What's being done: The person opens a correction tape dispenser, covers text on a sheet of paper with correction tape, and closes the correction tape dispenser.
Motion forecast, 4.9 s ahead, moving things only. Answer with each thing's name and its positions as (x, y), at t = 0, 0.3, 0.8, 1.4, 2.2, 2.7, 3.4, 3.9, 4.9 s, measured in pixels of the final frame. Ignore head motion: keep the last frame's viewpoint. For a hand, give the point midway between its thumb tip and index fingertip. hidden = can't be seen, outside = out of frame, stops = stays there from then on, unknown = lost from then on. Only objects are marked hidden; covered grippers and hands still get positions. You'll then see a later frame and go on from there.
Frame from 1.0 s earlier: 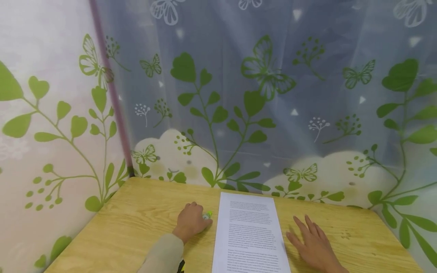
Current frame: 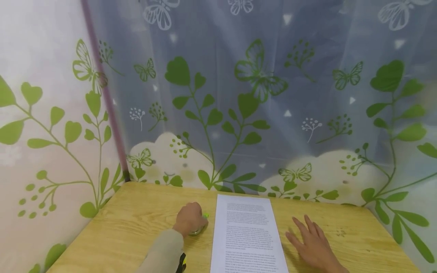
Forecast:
green correction tape dispenser: (201, 223) (198, 216) (205, 201) (219, 207) (235, 214) (242, 220) (247, 222) (250, 221) (257, 216)
left hand: (201, 216) (201, 206) (204, 192) (212, 196) (229, 204) (234, 208) (241, 212) stops
right hand: (286, 221) (288, 220) (285, 217) (285, 214) (275, 211) (263, 210) (252, 211) (252, 209) (261, 203)

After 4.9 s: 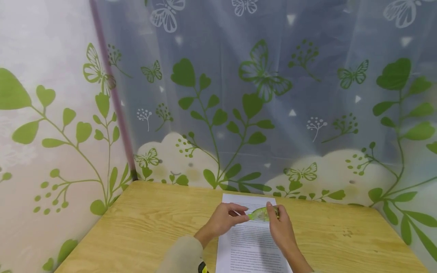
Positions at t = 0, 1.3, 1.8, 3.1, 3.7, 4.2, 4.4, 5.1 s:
green correction tape dispenser: (262, 215) (265, 218) (274, 214) (273, 208) (249, 202) (245, 204) stops
left hand: (247, 211) (258, 221) (234, 206) (229, 221) stops
right hand: (266, 202) (270, 206) (277, 204) (273, 199) (248, 193) (242, 196) stops

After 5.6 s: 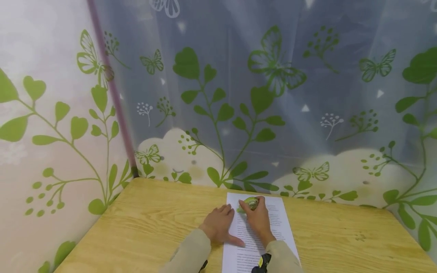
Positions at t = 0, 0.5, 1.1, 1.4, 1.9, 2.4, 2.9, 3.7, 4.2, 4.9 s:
green correction tape dispenser: (250, 204) (250, 204) (249, 203) (249, 203) (250, 203) (252, 203) (254, 203) (256, 204) (258, 203) (260, 204)
right hand: (246, 196) (246, 196) (245, 197) (245, 196) (246, 196) (247, 197) (249, 197) (251, 197) (253, 197) (256, 198)

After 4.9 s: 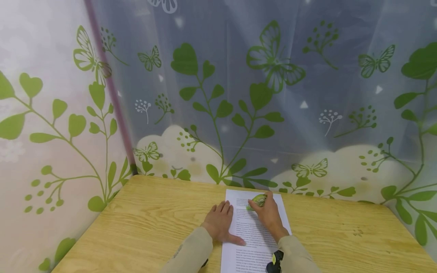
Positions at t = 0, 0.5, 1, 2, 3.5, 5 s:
green correction tape dispenser: (259, 201) (260, 201) (263, 201) (268, 202) (275, 203) (284, 204)
right hand: (254, 194) (256, 195) (258, 195) (263, 196) (270, 196) (278, 197)

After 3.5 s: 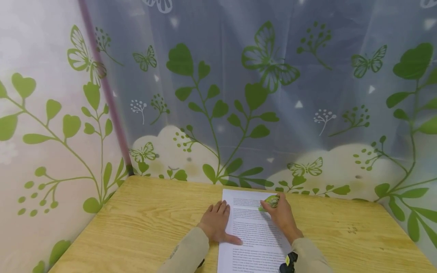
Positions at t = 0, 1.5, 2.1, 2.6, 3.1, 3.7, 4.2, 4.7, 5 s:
green correction tape dispenser: (271, 202) (280, 203) (285, 203) (286, 203) (287, 203) (281, 200) (248, 201) stops
right hand: (266, 195) (274, 197) (280, 195) (281, 196) (283, 195) (283, 190) (243, 193) stops

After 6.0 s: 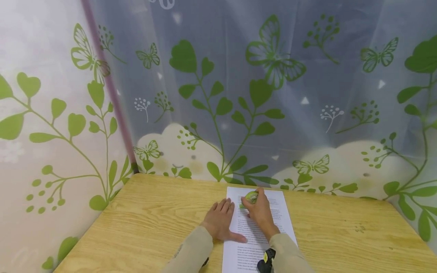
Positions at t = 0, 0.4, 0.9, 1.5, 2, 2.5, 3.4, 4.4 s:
green correction tape dispenser: (251, 199) (252, 199) (255, 199) (257, 199) (260, 199) (263, 200) (268, 200) (274, 201)
right hand: (246, 192) (247, 193) (249, 193) (251, 193) (254, 194) (256, 195) (262, 195) (268, 195)

